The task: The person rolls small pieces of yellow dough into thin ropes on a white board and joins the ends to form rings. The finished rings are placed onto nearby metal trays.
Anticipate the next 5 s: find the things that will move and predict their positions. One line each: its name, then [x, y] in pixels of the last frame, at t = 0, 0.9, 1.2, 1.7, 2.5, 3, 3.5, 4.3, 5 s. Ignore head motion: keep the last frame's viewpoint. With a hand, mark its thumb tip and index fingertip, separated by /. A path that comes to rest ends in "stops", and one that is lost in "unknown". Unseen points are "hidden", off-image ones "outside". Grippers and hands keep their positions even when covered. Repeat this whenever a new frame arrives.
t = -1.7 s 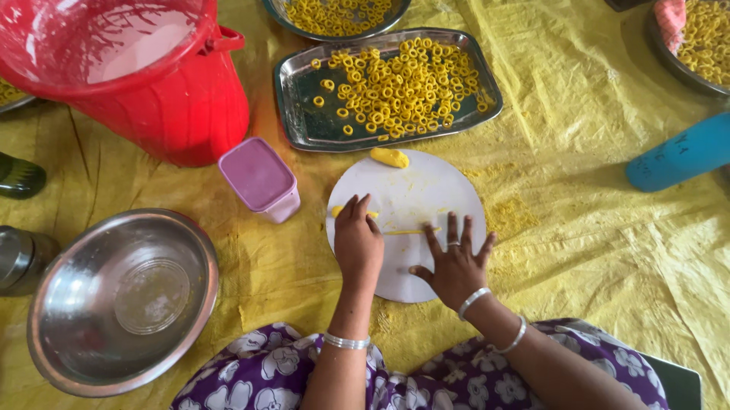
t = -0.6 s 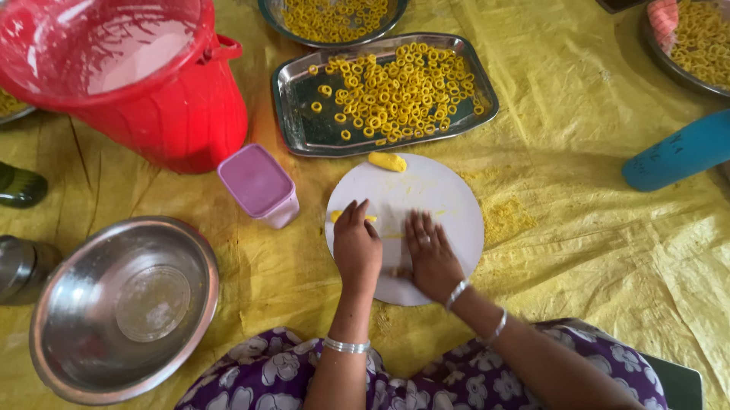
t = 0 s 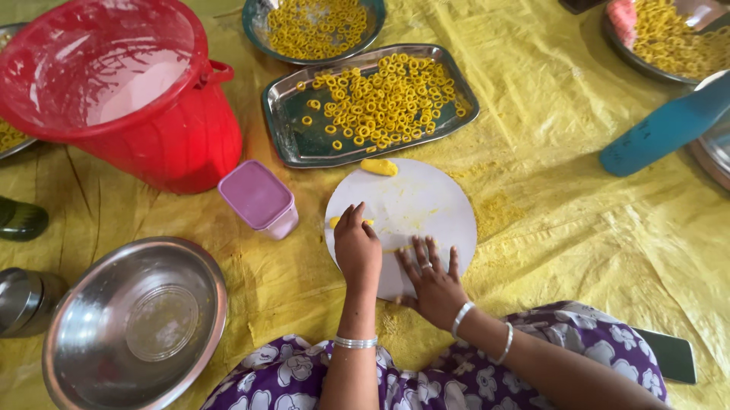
thin yellow dough rope shaped into a ring: [394, 252] [402, 247] [398, 238] [373, 211] [392, 222] [395, 228] [406, 233] [406, 243] [408, 246]
left hand: [363, 224]/[361, 206] [433, 260]/[436, 271] [400, 243]/[397, 236] [384, 237]/[383, 229] [404, 230]/[410, 232] [399, 236]/[394, 229] [405, 242]/[402, 233] [400, 235]/[395, 225] [405, 249]/[390, 221]
right hand: [396, 300]/[403, 251] [427, 242]/[425, 242] [429, 241]/[428, 236] [430, 233]/[427, 228] [422, 231]/[421, 233] [414, 250]/[411, 246] [421, 238]/[418, 230] [413, 244]/[410, 236] [412, 245]/[415, 237]

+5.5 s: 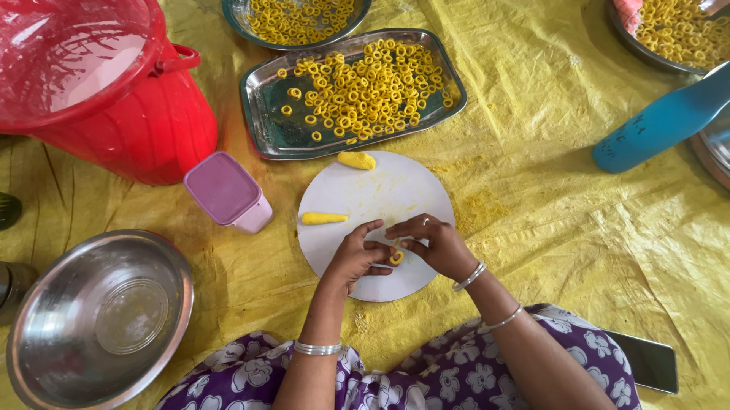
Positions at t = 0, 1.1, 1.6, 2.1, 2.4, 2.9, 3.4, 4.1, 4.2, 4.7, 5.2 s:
thin yellow dough rope shaped into a ring: [396, 257] [394, 247] [394, 250] [395, 244] [391, 241] [387, 242] [386, 240] [375, 225] [353, 153] hidden hidden
left hand: [392, 251]/[379, 223] [386, 244]/[381, 224] [392, 249]/[388, 228] [389, 240]/[385, 224] [387, 236]/[392, 231] [386, 239]/[382, 221] [389, 244]/[380, 228] [374, 218]/[374, 217] [347, 162]/[342, 150] [356, 235]/[359, 224] [365, 237]/[374, 232]
right hand: [401, 248]/[391, 235] [398, 245]/[395, 235] [410, 232]/[404, 212] [419, 218]/[416, 207] [414, 224]/[411, 214] [415, 224]/[411, 214] [415, 223]/[411, 214] [414, 218]/[410, 209] [414, 216]/[409, 206] [405, 226]/[400, 216] [396, 248]/[396, 245]

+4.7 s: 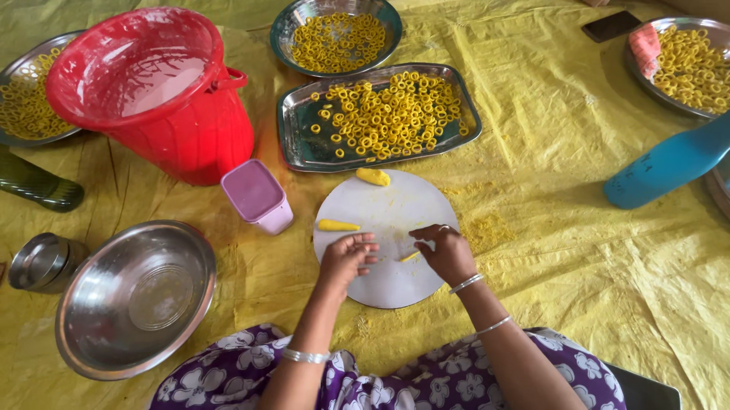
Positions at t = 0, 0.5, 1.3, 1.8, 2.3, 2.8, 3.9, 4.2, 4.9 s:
short yellow dough strand: [411, 256] [403, 264] [410, 251] hidden hidden hidden hidden [394, 261] [404, 251]
left hand: [368, 248]/[372, 239] [377, 252]/[386, 249] [389, 256]/[391, 248] [378, 244]/[385, 236] [379, 245]/[386, 236] [381, 245]/[388, 239] [380, 246]/[387, 240] [381, 247]/[387, 240] [414, 265]/[419, 260]
right hand: [415, 244]/[411, 234] [405, 265]/[405, 262] [424, 251]/[426, 244] [395, 267]/[416, 224] [394, 270]/[421, 226] [392, 269]/[420, 225] [384, 276]/[408, 231] [403, 283]/[408, 265] [416, 247]/[416, 238]

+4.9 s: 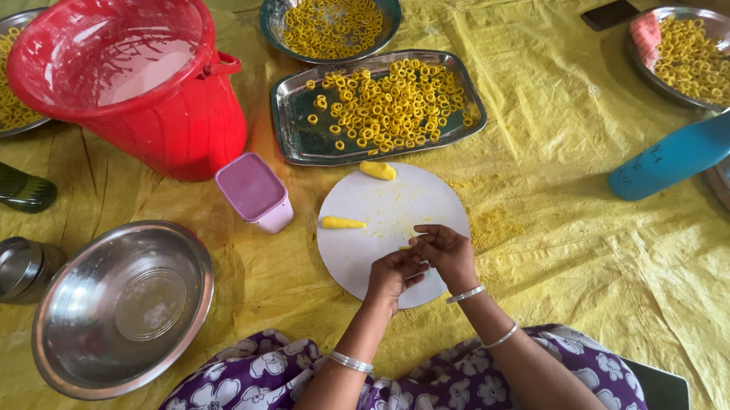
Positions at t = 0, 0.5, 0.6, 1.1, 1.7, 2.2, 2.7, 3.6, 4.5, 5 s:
tapered yellow dough log: [341, 223] [341, 223] [341, 223] [341, 223] [341, 223] [341, 223] [332, 223] [381, 248] [383, 251] [370, 254]
left hand: [416, 260]/[420, 255] [397, 242]/[408, 248] [401, 243]/[408, 251] [407, 255]/[407, 261] [406, 257]/[403, 264] [380, 179]/[382, 175] [332, 225]/[333, 214] [380, 255]/[376, 222] [389, 259]/[384, 235] [378, 251]/[378, 230]
right hand: [418, 242]/[418, 233] [415, 246]/[416, 239] [417, 248]/[416, 242] [413, 254]/[408, 249] [437, 231]/[431, 215] [429, 217]/[423, 211] [432, 212]/[427, 205] [396, 251]/[392, 231] [397, 250]/[395, 243] [415, 238]/[415, 233]

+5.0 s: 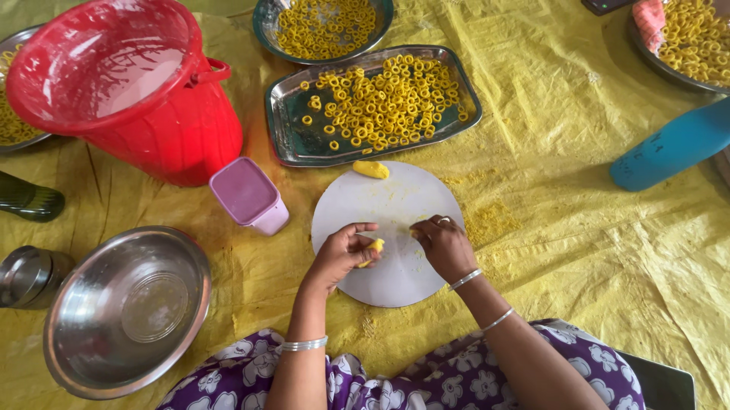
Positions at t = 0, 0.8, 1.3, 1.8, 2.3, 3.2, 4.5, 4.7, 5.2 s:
left hand: [377, 249]/[377, 228] [367, 251]/[352, 204] [370, 255]/[354, 204] [370, 258]/[355, 205] [370, 257]/[354, 205] [369, 253]/[355, 202] stops
right hand: [414, 235]/[414, 230] [385, 222]/[423, 172] [397, 295]/[431, 244] [389, 180]/[428, 137] [395, 175]/[425, 133] [383, 207]/[413, 164] [378, 218]/[410, 169] [374, 255]/[403, 202] [380, 225]/[403, 174]

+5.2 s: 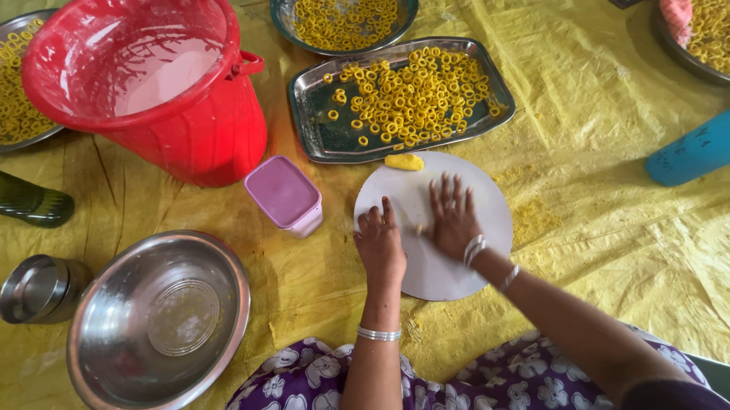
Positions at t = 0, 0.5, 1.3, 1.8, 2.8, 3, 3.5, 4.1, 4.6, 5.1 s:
small yellow dough piece rolled into a rope: hidden [434, 221] [438, 216] [440, 214] [469, 252] [430, 241] [430, 265] [425, 259] hidden hidden
right hand: [408, 224]/[431, 171] [414, 190]/[443, 142] [405, 248]/[418, 195] [423, 180]/[452, 131] [395, 222]/[428, 173] [416, 216]/[449, 166] [414, 266]/[435, 210] [406, 259]/[422, 204] [412, 242]/[434, 190] [405, 225]/[431, 170]

